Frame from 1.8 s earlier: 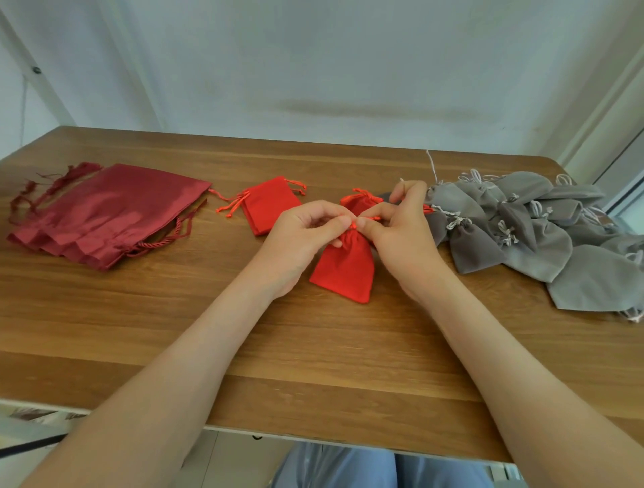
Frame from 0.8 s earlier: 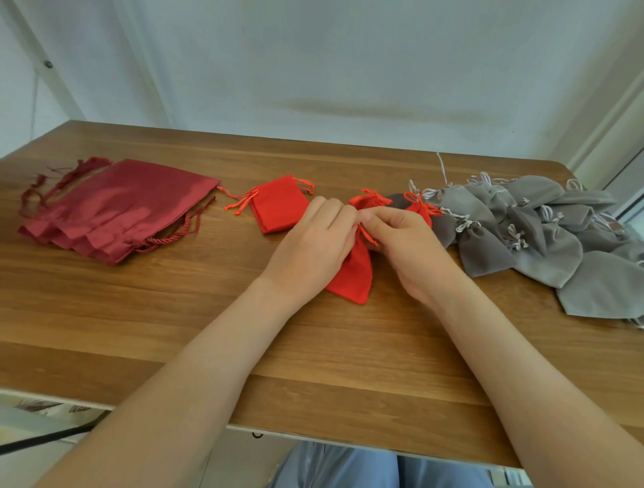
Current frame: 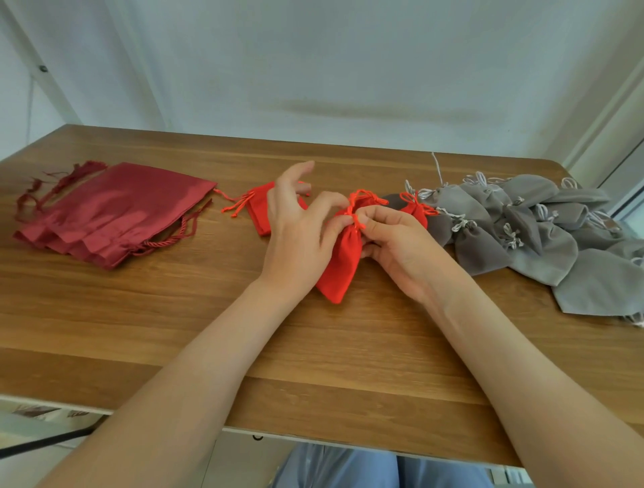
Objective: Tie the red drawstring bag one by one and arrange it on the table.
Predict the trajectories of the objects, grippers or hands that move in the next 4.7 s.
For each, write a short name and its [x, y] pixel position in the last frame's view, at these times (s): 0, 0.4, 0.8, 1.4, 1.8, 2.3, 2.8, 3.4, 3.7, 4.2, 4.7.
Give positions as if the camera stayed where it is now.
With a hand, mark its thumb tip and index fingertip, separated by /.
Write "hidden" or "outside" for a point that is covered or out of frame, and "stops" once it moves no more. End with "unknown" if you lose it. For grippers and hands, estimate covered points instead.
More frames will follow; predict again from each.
small red drawstring bag: [341, 262] [354, 256] [395, 240] [379, 239] [408, 259] stops
small red drawstring bag: [262, 206] [262, 206] [262, 206] [299, 190] [399, 214] [371, 239] [384, 230] [345, 285] [339, 270] [351, 259] [346, 267]
left hand: [346, 213]/[341, 211] [337, 215]/[334, 222] [367, 236]/[364, 232] [299, 212]/[295, 218] [376, 239]/[371, 237] [336, 209]/[338, 214] [324, 202]/[332, 198] [341, 208]/[345, 189] [350, 212]/[342, 214] [360, 218]/[355, 224] [359, 223]/[349, 223]
right hand: [352, 217]/[353, 225] [371, 220]/[368, 227] [426, 211]/[416, 213] [382, 216]/[366, 205] [380, 193]/[369, 188] [371, 206]/[366, 204] [424, 199]/[415, 207] [333, 244]/[334, 236] [345, 229]/[345, 228] [357, 213]/[358, 211] [360, 218]/[354, 218]

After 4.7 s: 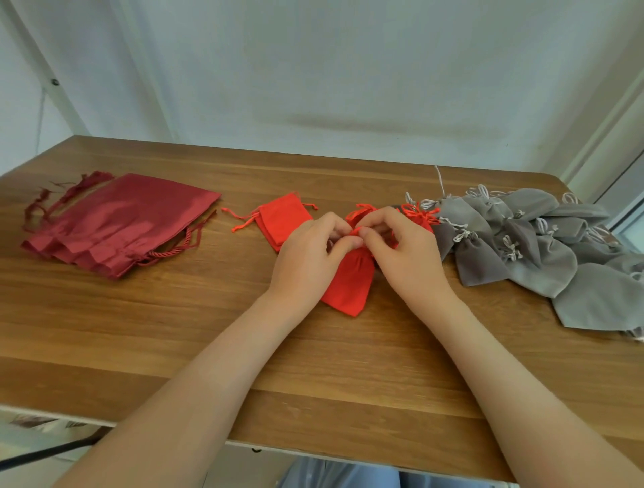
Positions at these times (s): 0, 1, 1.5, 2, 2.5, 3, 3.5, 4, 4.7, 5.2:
small red drawstring bag: [350, 282] [349, 283] [352, 279] [350, 277] [349, 263] [345, 266] [348, 275] [352, 279] [352, 276] [345, 280]
left hand: [361, 236]/[351, 236] [357, 237]/[357, 239] [351, 236]/[342, 239] [348, 236]/[345, 234] [333, 216]/[337, 217] [335, 218]/[344, 214] [345, 224]/[352, 225] [360, 234]/[363, 236] [351, 222]/[355, 235] [352, 225]/[358, 227]
right hand: [362, 230]/[356, 231] [361, 233]/[356, 236] [359, 229]/[354, 230] [358, 230]/[354, 232] [369, 242]/[368, 242] [371, 217]/[372, 229] [354, 231]/[347, 232] [363, 232]/[367, 214] [356, 229]/[349, 218] [345, 235]/[356, 224]

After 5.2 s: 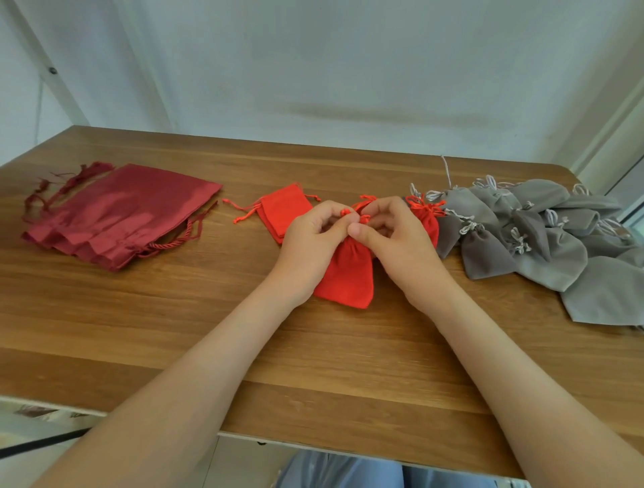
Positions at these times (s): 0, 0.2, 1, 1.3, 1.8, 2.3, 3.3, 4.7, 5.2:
small red drawstring bag: [348, 273] [346, 274] [366, 278] [349, 281] [351, 275] [351, 259] [370, 257] [393, 269] [393, 269]
small red drawstring bag: [283, 209] [283, 209] [283, 209] [283, 209] [283, 209] [283, 209] [283, 209] [308, 200] [367, 233]
left hand: [355, 217]/[362, 218] [356, 216]/[362, 219] [358, 236]/[359, 233] [345, 238]/[346, 235] [353, 216]/[349, 230] [357, 217]/[342, 208] [351, 216]/[349, 229] [310, 200]/[307, 202] [344, 205]/[352, 193]
right hand: [348, 227]/[359, 215] [354, 234]/[349, 231] [360, 226]/[357, 231] [356, 235]/[353, 238] [360, 215]/[350, 237] [365, 222]/[360, 226] [391, 218]/[386, 219] [356, 223]/[346, 208] [371, 211]/[367, 203]

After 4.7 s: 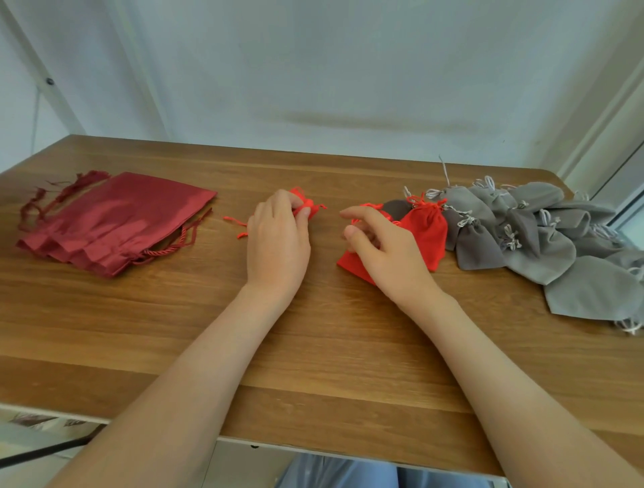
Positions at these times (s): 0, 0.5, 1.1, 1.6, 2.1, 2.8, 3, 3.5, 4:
small red drawstring bag: [299, 206] [354, 238] [347, 233] [352, 244] [353, 244] [336, 254] [342, 264] [358, 245] [346, 268]
small red drawstring bag: hidden [338, 274] [297, 232] [277, 222] stops
left hand: [302, 206]/[299, 208] [333, 211]/[342, 200] [268, 205]/[265, 224] [333, 219]/[339, 183] [331, 208]/[331, 231] [320, 203]/[323, 226] [315, 203]/[308, 239] [329, 206]/[314, 243] [341, 217]/[344, 234]
right hand: [347, 228]/[337, 214] [361, 217]/[357, 208] [368, 215]/[371, 194] [364, 221]/[404, 167] [375, 211]/[385, 174] [357, 227]/[353, 223] [370, 231]/[361, 233] [392, 194]/[381, 189] [338, 243]/[343, 248]

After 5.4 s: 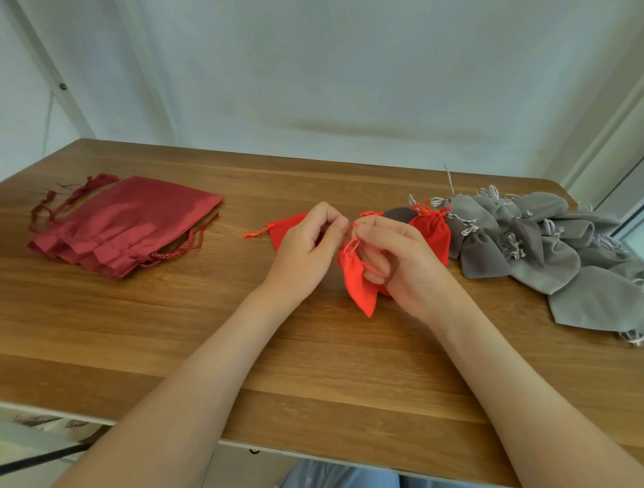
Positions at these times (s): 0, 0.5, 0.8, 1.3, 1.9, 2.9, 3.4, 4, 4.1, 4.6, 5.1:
small red drawstring bag: [358, 279] [361, 277] [353, 274] [331, 247] [342, 261] [350, 288] [350, 284] [356, 281] [360, 284] [350, 286] [338, 279]
left hand: [342, 220]/[342, 240] [366, 233]/[367, 245] [358, 230]/[369, 241] [322, 200]/[340, 201] [329, 208]/[344, 210] [355, 229]/[355, 250] [347, 223]/[361, 231] [348, 226]/[358, 234] [353, 232]/[360, 236] [345, 246]/[345, 248] [346, 227]/[339, 238]
right hand: [352, 230]/[356, 245] [357, 224]/[354, 224] [364, 224]/[345, 214] [362, 236]/[360, 247] [380, 207]/[370, 223] [356, 243]/[347, 220] [354, 237]/[354, 231] [358, 236]/[373, 216] [361, 236]/[374, 218] [362, 247]/[363, 233] [357, 233]/[339, 230]

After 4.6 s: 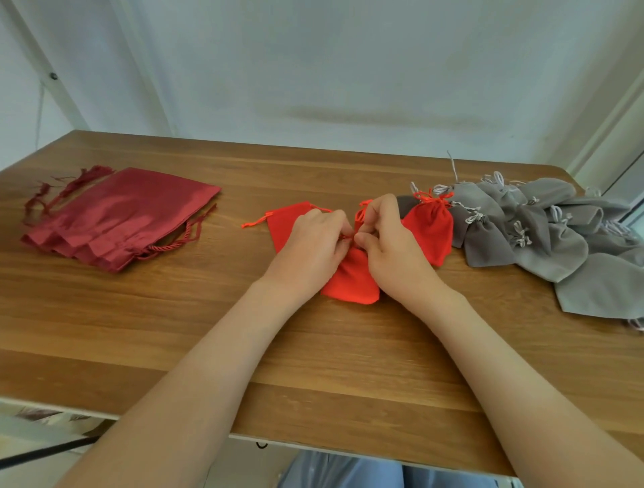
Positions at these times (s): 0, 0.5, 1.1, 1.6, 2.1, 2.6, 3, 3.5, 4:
small red drawstring bag: [351, 277] [339, 270] [339, 266] [344, 245] [355, 219] [323, 268] stops
small red drawstring bag: [288, 223] [288, 223] [288, 223] [299, 219] [308, 216] [308, 199] [374, 212] [360, 229] [375, 236]
left hand: [346, 236]/[346, 238] [346, 216]/[339, 227] [347, 217]/[342, 223] [321, 208]/[325, 211] [319, 228]/[315, 211] [295, 192]/[297, 195] [370, 226]/[372, 225] [326, 189]/[339, 216] [312, 196]/[318, 228]
right hand: [363, 237]/[364, 222] [358, 222]/[339, 219] [360, 224]/[355, 233] [392, 217]/[383, 222] [421, 204]/[403, 203] [407, 189]/[395, 172] [374, 189]/[363, 185] [379, 198]/[373, 187] [439, 195]/[425, 200]

